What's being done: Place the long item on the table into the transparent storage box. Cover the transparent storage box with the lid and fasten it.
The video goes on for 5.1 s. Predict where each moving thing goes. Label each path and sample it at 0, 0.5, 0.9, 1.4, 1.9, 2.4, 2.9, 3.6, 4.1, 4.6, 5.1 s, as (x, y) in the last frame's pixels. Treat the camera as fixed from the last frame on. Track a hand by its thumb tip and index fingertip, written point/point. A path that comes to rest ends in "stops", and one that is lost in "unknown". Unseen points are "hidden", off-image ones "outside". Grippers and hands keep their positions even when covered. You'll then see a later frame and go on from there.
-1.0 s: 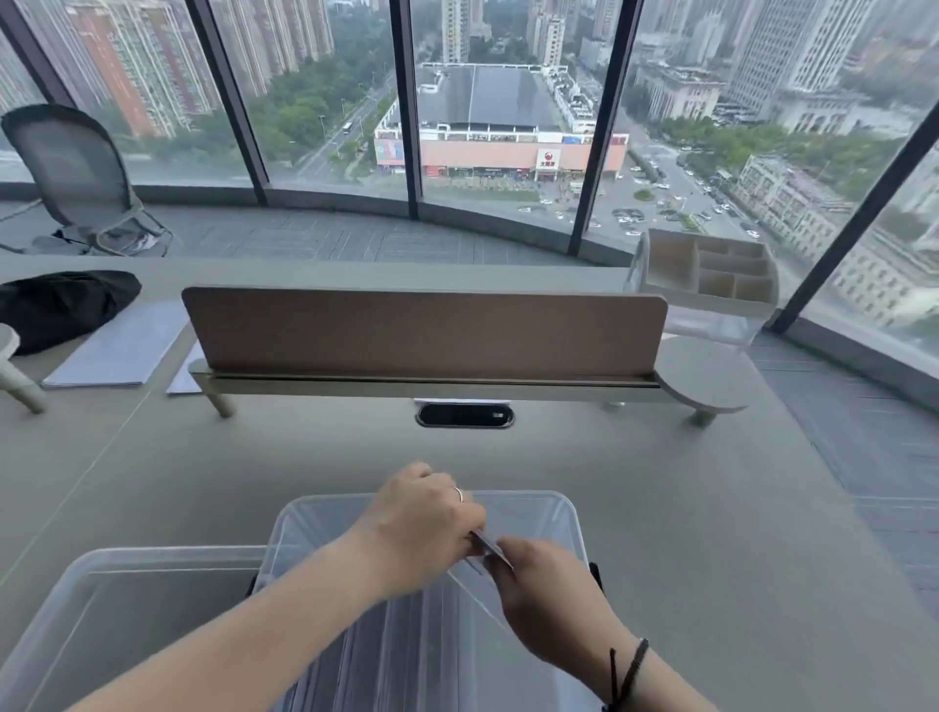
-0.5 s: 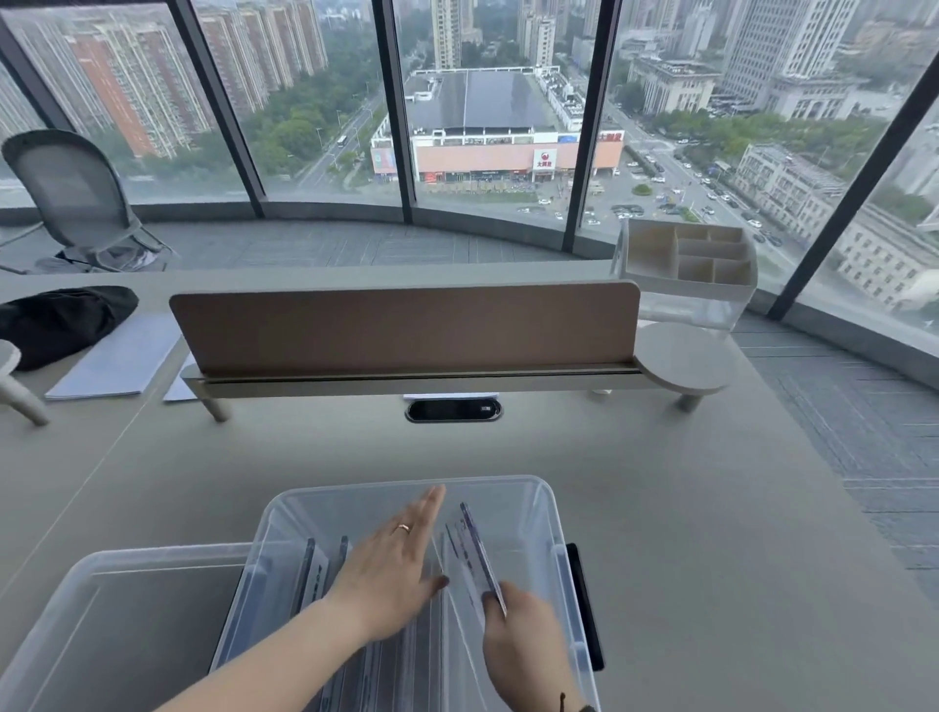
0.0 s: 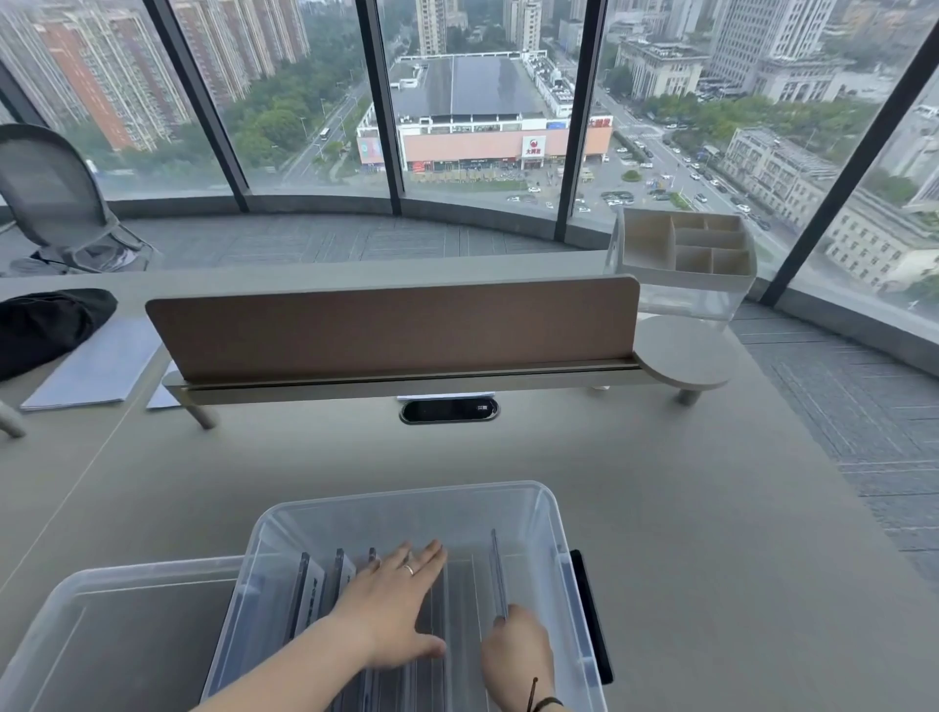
long clear acrylic sign holder: (496, 584) (482, 585) (474, 586) (475, 591) (476, 593) (468, 600) stops
transparent plastic lid: (139, 646) (139, 646) (139, 646) (139, 646) (139, 646) (139, 646) (139, 646) (147, 705) (141, 700) (29, 637) (241, 588)
left hand: (453, 644)/(446, 540) (453, 644)/(444, 534) (452, 643)/(443, 533) (456, 643)/(444, 535) (453, 640)/(445, 542) (418, 619)/(419, 577) (165, 593)/(175, 583) (11, 686)/outside outside outside (60, 536)/(77, 535)
right hand: (503, 616)/(496, 619) (478, 623)/(495, 610) (476, 622)/(491, 610) (470, 635)/(479, 630) (483, 635)/(480, 632) (458, 576)/(481, 539) (198, 625)/(204, 590) (242, 566)/(247, 559) (251, 561)/(250, 564) (140, 498)/(167, 492) (323, 462)/(351, 456)

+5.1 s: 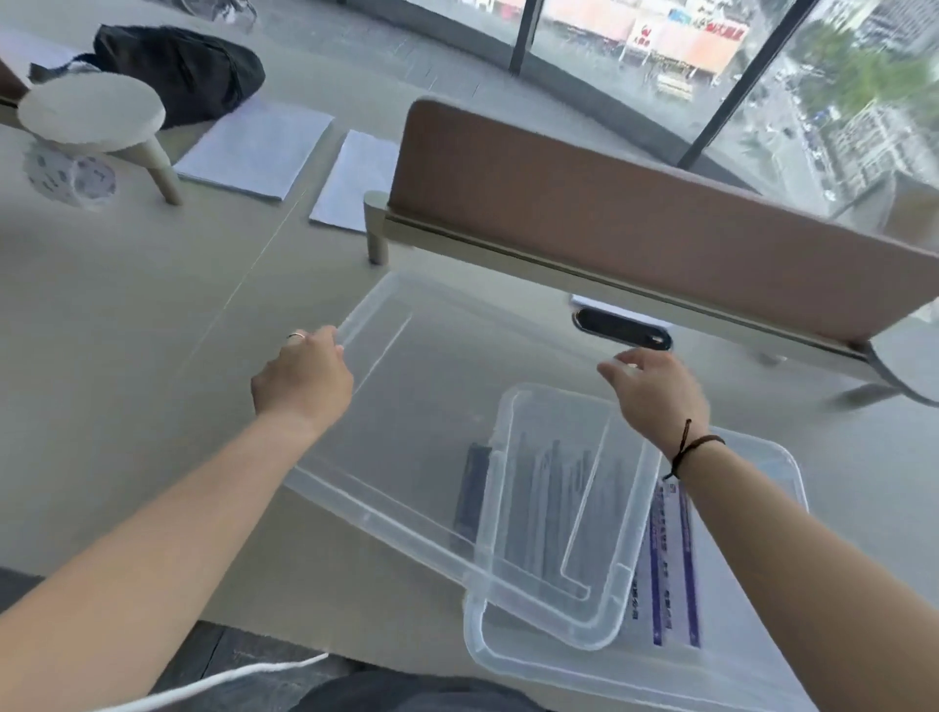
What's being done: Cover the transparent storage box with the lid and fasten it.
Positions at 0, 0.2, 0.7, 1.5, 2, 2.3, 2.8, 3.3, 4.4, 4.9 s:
transparent plastic lid: (472, 448) (548, 487) (629, 518) (633, 552) (627, 508) (621, 487) (625, 480) (621, 480) stops
transparent storage box with black latches: (631, 543) (631, 543) (631, 543) (634, 564) (631, 521) (625, 499) (631, 494) (630, 494) (630, 486) (630, 486)
left hand: (328, 344)/(332, 347) (416, 383)/(414, 385) (501, 454)/(482, 443) (518, 480)/(503, 505) (515, 427)/(495, 451) (516, 400)/(489, 415) (517, 403)/(466, 387) (513, 406)/(483, 417) (602, 435)/(574, 381) (623, 456)/(615, 398)
right hand: (604, 360)/(611, 360) (682, 399)/(686, 395) (738, 418)/(737, 408) (773, 463)/(776, 446) (773, 426)/(777, 418) (774, 428)/(794, 430) (787, 463)/(802, 477) (787, 479)/(785, 508) (718, 458)/(742, 421) (655, 465)/(674, 418)

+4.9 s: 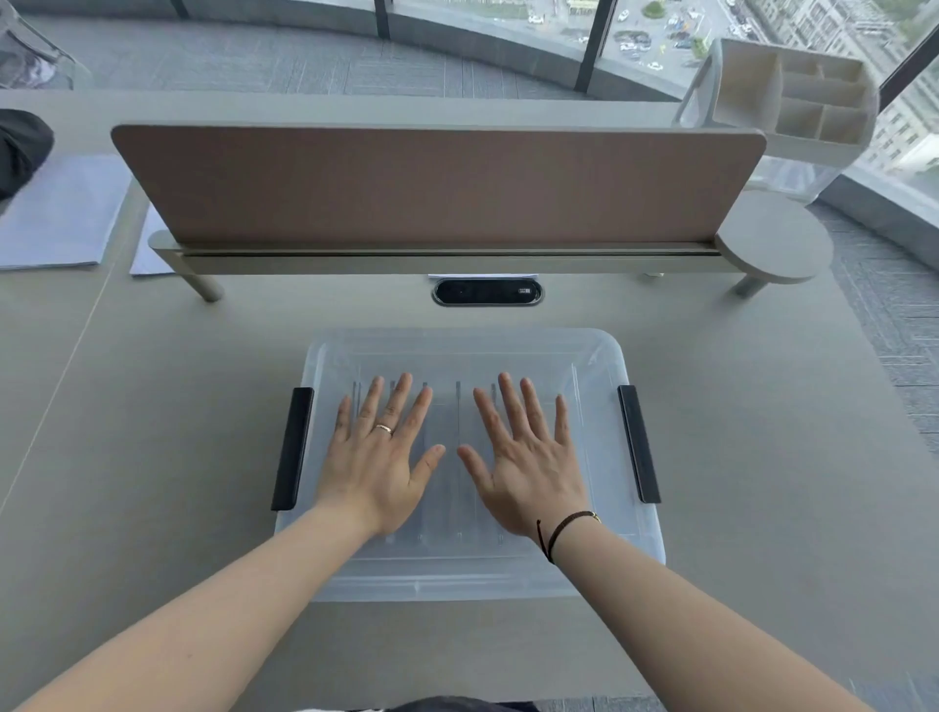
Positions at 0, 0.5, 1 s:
right hand: (466, 444)/(486, 386) (475, 449)/(482, 392) (483, 458)/(487, 400)

